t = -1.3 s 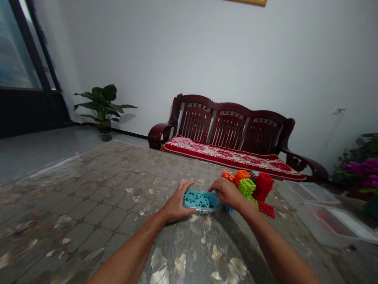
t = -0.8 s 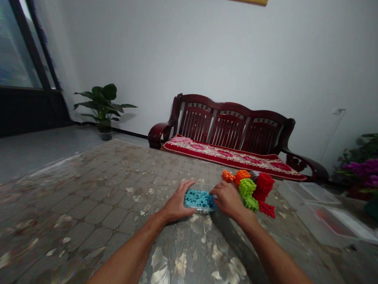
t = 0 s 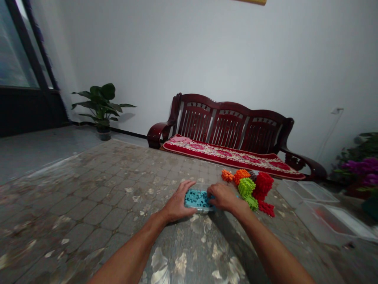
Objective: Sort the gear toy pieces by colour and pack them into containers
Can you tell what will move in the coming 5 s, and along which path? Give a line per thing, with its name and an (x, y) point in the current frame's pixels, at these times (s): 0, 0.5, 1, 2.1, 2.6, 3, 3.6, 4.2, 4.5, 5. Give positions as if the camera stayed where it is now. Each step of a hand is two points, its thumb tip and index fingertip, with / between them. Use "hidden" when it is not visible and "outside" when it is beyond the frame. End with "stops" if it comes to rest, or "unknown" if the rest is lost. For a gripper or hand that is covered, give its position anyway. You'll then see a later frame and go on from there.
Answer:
stack of blue square gear pieces: (228, 201) (228, 201) (231, 199) (219, 197) (214, 199) (210, 201) (210, 202) (210, 202) (210, 202) hidden
bunch of blue gear pieces: hidden hidden hidden hidden hidden hidden (229, 200) (229, 199) (222, 192) (215, 198)
right hand: (213, 201)/(209, 199) (227, 188)/(223, 187) (233, 204)/(231, 192) (218, 204)/(215, 189) (213, 204)/(210, 191) (206, 204)/(204, 193) (236, 194)/(232, 187) (234, 203)/(231, 191) (223, 198)/(220, 185) (217, 199)/(212, 196)

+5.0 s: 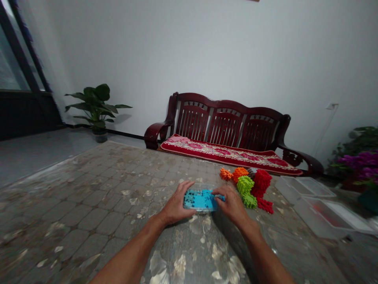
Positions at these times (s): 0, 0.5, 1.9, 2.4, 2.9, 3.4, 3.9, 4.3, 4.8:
bunch of blue gear pieces: (214, 197) (209, 197) (207, 194) (207, 194) (207, 194) (207, 194) (207, 194) (205, 196) (204, 197)
right hand: (215, 199)/(210, 195) (206, 198)/(203, 200) (220, 207)/(220, 208) (216, 201)/(210, 201) (216, 203)/(206, 204) (215, 202)/(207, 203) (221, 203)/(213, 203) (219, 200)/(211, 200) (217, 198)/(212, 197)

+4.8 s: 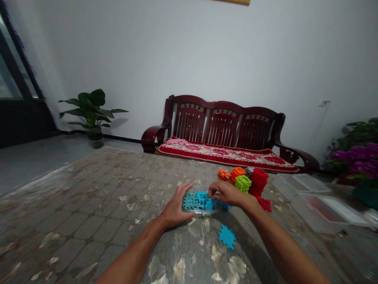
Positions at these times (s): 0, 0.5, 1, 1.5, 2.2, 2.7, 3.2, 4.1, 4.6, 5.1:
blue square gear piece: (210, 202) (224, 208) (225, 228) stops
blue ring gear piece: hidden hidden hidden hidden hidden (225, 199) (225, 198) (204, 198) (208, 199) hidden
right hand: (215, 199)/(210, 198) (221, 198)/(222, 199) (220, 199)/(214, 196) (215, 196)/(209, 198) (212, 204)/(209, 200) (228, 189)/(224, 186) (225, 203)/(225, 192) (206, 190)/(204, 178) (226, 203)/(226, 189) (227, 198)/(229, 186)

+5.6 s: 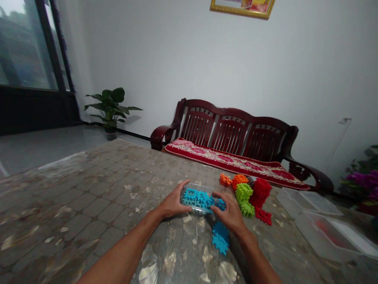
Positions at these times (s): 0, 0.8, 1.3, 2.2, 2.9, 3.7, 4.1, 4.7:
blue ring gear piece: (221, 204) (223, 204) (211, 194) (204, 198) (202, 198) (205, 200) (208, 202) hidden
right hand: (214, 205)/(213, 193) (224, 208)/(226, 197) (212, 201)/(214, 187) (208, 204)/(204, 203) (209, 202)/(204, 203) (211, 201)/(207, 204) (226, 195)/(221, 193) (224, 212)/(223, 199)

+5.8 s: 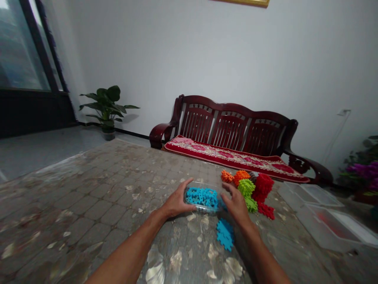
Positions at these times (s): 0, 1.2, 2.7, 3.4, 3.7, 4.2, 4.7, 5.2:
blue square gear piece: (225, 239) (225, 239) (225, 239) (225, 239) (225, 239) (226, 231) (227, 228) (201, 190)
blue square gear piece: (224, 229) (224, 229) (226, 198) (212, 195) stops
blue ring gear piece: (223, 203) (213, 199) (211, 198) hidden hidden hidden hidden hidden
right hand: (222, 194)/(220, 184) (211, 201)/(210, 188) (228, 205)/(224, 194) (217, 199)/(212, 191) (214, 201)/(209, 189) (230, 243)/(224, 221) (230, 235)/(223, 214) (202, 196)/(199, 184)

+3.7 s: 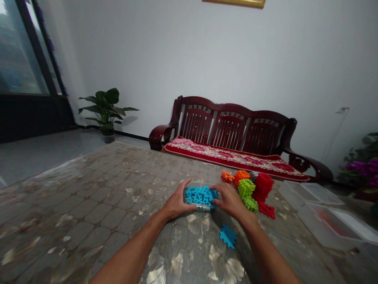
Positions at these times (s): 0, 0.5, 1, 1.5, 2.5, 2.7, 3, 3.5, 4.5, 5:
blue square gear piece: (228, 236) (226, 232) (228, 228) (201, 191) (204, 192) (204, 192) hidden hidden hidden hidden
left hand: (194, 208)/(191, 180) (194, 208)/(191, 180) (195, 208)/(191, 179) (195, 208)/(191, 179) (195, 208)/(195, 185) (195, 209)/(197, 189) stops
right hand: (215, 201)/(210, 189) (231, 244)/(225, 221) (231, 236)/(223, 215) (203, 197)/(199, 185) (216, 200)/(213, 192) (217, 199)/(216, 196) (216, 187)/(218, 188) (214, 187)/(216, 191) (215, 201)/(211, 195) (215, 200)/(211, 195)

